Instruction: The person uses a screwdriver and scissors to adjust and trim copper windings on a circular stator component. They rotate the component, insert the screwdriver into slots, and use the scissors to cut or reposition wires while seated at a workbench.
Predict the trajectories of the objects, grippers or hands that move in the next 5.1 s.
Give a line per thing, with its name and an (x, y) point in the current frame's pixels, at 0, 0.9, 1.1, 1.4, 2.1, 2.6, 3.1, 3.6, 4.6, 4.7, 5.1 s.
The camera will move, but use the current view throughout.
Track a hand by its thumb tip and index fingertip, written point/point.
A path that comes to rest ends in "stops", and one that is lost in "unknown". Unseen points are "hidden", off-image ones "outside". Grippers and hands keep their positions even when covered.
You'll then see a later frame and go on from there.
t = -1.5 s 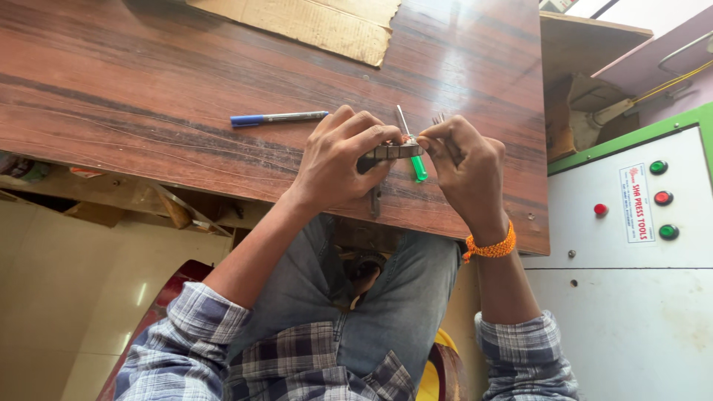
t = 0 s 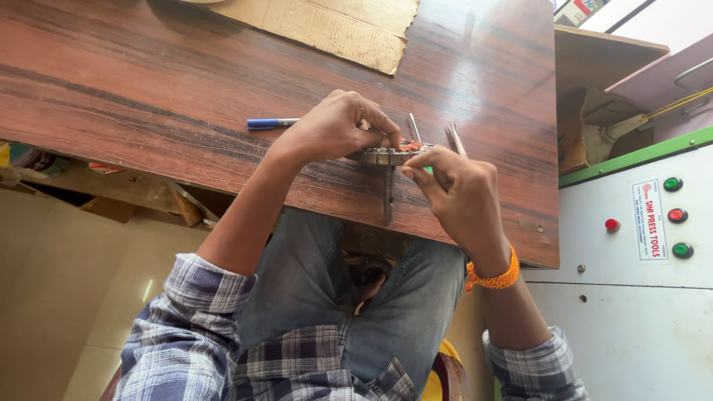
left hand: (386, 142)/(400, 136) (401, 168)/(420, 145) (406, 173)/(415, 135) (416, 140)/(413, 127) (391, 145)/(404, 136) (403, 168)/(423, 145) (405, 170)/(419, 143) (413, 149)/(416, 125) (397, 141)/(410, 133) (398, 143)/(411, 133) (404, 175)/(420, 143)
right hand: (408, 169)/(410, 162) (447, 151)/(446, 149) (433, 124)/(434, 122) (414, 115)/(415, 111) (392, 191)/(394, 186) (458, 182)/(458, 178) (431, 132)/(434, 130) (423, 107)/(425, 106) (415, 153)/(419, 151) (415, 166)/(415, 160) (407, 202)/(402, 197)

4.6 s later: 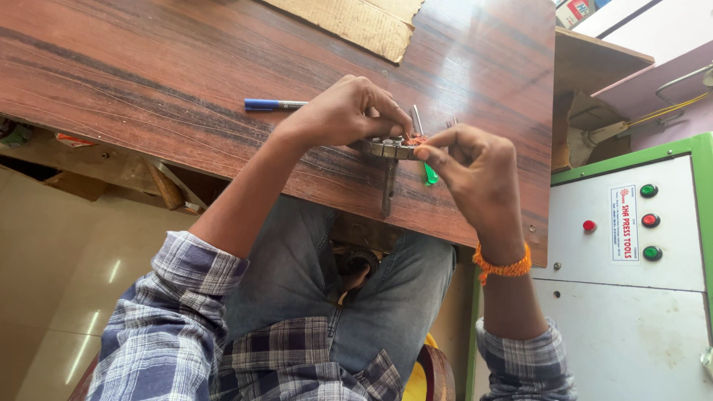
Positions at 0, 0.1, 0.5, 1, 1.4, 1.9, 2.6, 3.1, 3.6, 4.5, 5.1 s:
left hand: (398, 132)/(412, 124) (400, 134)/(414, 125) (405, 167)/(424, 135) (401, 157)/(427, 139) (405, 156)/(422, 104) (402, 129)/(416, 122) (403, 163)/(422, 131) (404, 157)/(415, 130) (423, 128)/(422, 108) (403, 136)/(421, 118) (400, 157)/(413, 130)
right hand: (419, 146)/(423, 144) (417, 159)/(418, 153) (404, 195)/(399, 190) (452, 166)/(452, 163) (440, 115)/(444, 116) (421, 129)/(425, 130) (399, 195)/(396, 190) (447, 145)/(455, 147) (421, 98)/(432, 98) (394, 192)/(394, 188) (453, 156)/(460, 159)

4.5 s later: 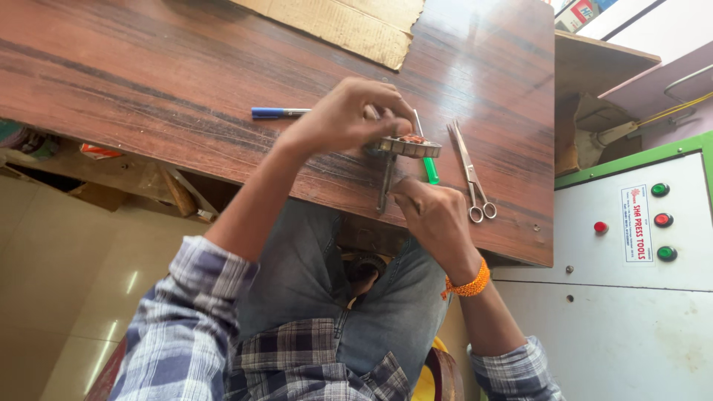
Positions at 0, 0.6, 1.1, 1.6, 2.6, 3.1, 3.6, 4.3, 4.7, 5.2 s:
round stator with copper windings and shaft: (402, 146) (400, 148) (397, 144) (382, 146) (394, 159) (384, 156) (376, 164) (405, 168) stops
blue-capped marker pen: (293, 113) (293, 113) (293, 113) (293, 113) (293, 113) (298, 108) (320, 124) (338, 110) stops
left hand: (402, 139)/(419, 121) (401, 160)/(412, 133) (413, 130)/(412, 101) (388, 136)/(397, 126) (384, 154)/(400, 147) (351, 104)/(367, 113) (364, 118)/(372, 123) (395, 190)/(408, 159) (387, 187)/(406, 165) (393, 186)/(409, 163)
right hand: (395, 194)/(395, 190) (451, 157)/(457, 160) (413, 101)/(422, 101) (403, 150)/(410, 146) (388, 206)/(390, 201) (371, 212)/(366, 207) (369, 215)/(366, 210) (391, 226)/(390, 225) (446, 207)/(444, 202) (436, 168)/(433, 166)

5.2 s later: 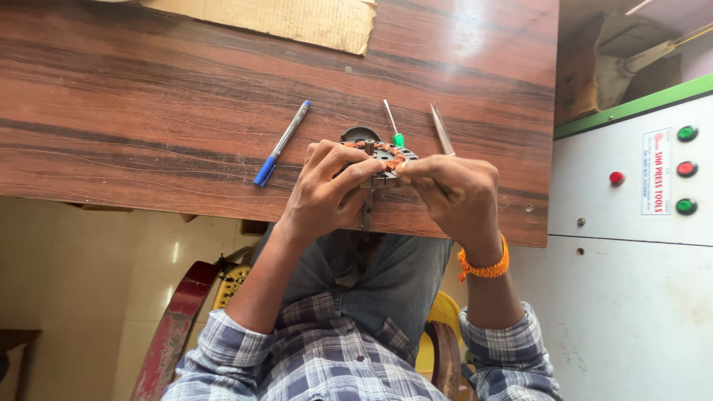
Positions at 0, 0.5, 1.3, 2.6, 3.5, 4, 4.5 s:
left hand: (369, 184)/(380, 165) (390, 171)/(380, 123) (375, 159)/(388, 145) (393, 156)/(388, 116) (382, 165)/(389, 147) (378, 172)/(399, 154) (382, 170)/(393, 134)
right hand: (408, 167)/(403, 167) (400, 109)/(397, 102) (387, 197)/(388, 192) (396, 123)/(406, 123) (388, 205)/(382, 203) (438, 191)/(437, 185) (417, 127)/(417, 126)

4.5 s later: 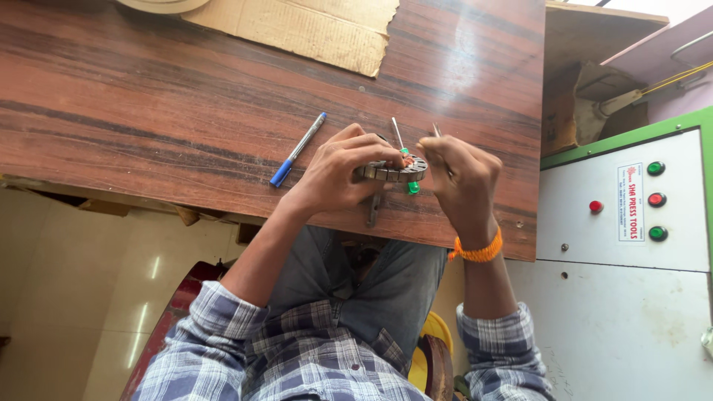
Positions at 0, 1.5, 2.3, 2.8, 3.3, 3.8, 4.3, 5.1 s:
round stator with copper windings and shaft: (391, 168) (378, 161) (380, 161) (385, 160) stops
blue-capped marker pen: (300, 149) (299, 139) (285, 129) stops
left hand: (389, 182)/(401, 149) (285, 164)/(290, 140) (378, 177)/(382, 155) (377, 178)/(384, 157) (392, 166)/(380, 129) (394, 143)/(399, 133) (387, 151)/(395, 142) (355, 169)/(371, 152)
right hand: (423, 144)/(423, 143) (395, 215)/(392, 209) (406, 196)/(407, 193) (410, 168)/(414, 167) (388, 121)/(395, 119) (385, 119)/(396, 118) (401, 171)/(401, 166) (392, 209)/(388, 204)

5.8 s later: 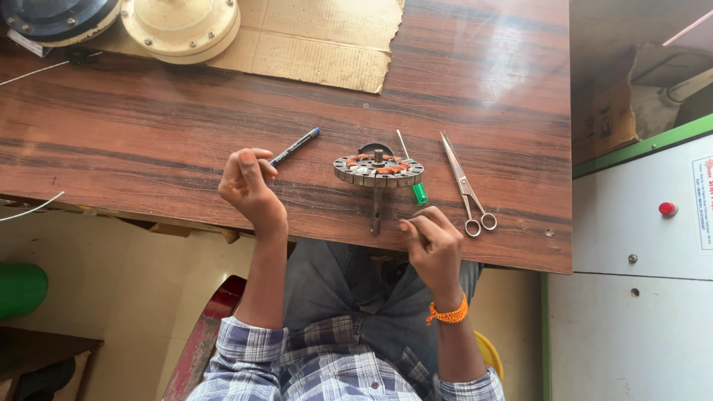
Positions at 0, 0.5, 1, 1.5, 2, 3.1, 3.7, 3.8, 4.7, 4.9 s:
left hand: (245, 150)/(269, 159) (267, 154)/(290, 163) (261, 147)/(286, 158) (260, 136)/(285, 149) (259, 134)/(285, 146) (296, 140)/(310, 149) (280, 135)/(298, 145) (273, 134)/(293, 145) (256, 135)/(271, 143) (246, 135)/(255, 141)
right hand: (405, 218)/(406, 221) (402, 216)/(409, 221) (405, 214)/(410, 217) (406, 208)/(413, 213) (416, 205)/(417, 208) (443, 193)/(439, 194) (500, 195)/(500, 172) (505, 196)/(505, 172) (530, 213)/(544, 182) (528, 214)/(542, 183)

